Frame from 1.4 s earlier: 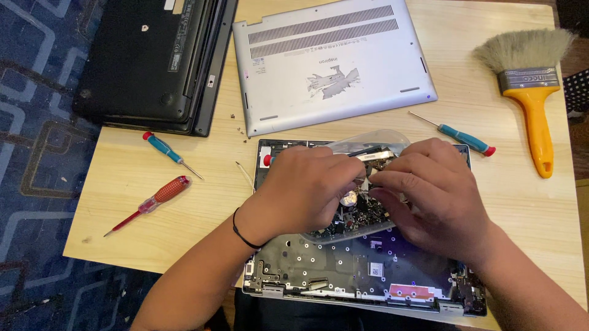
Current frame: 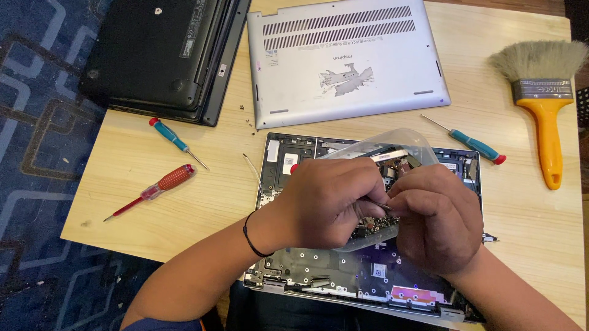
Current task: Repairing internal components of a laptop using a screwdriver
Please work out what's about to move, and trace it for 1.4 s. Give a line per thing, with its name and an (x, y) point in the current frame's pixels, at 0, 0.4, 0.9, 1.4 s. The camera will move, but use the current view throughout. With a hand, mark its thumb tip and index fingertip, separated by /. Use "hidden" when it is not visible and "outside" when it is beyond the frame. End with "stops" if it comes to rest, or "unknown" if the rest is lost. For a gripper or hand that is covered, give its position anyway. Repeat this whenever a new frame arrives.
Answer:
clear plastic container of small parts: (375, 191) (375, 191) (359, 195) (353, 187)
left hand: (381, 203)/(372, 204) (375, 192)/(371, 195) (325, 153)/(312, 148) (296, 155)/(297, 153)
right hand: (399, 197)/(395, 205) (411, 189)/(402, 196) (406, 180)/(403, 178) (464, 147)/(471, 135)

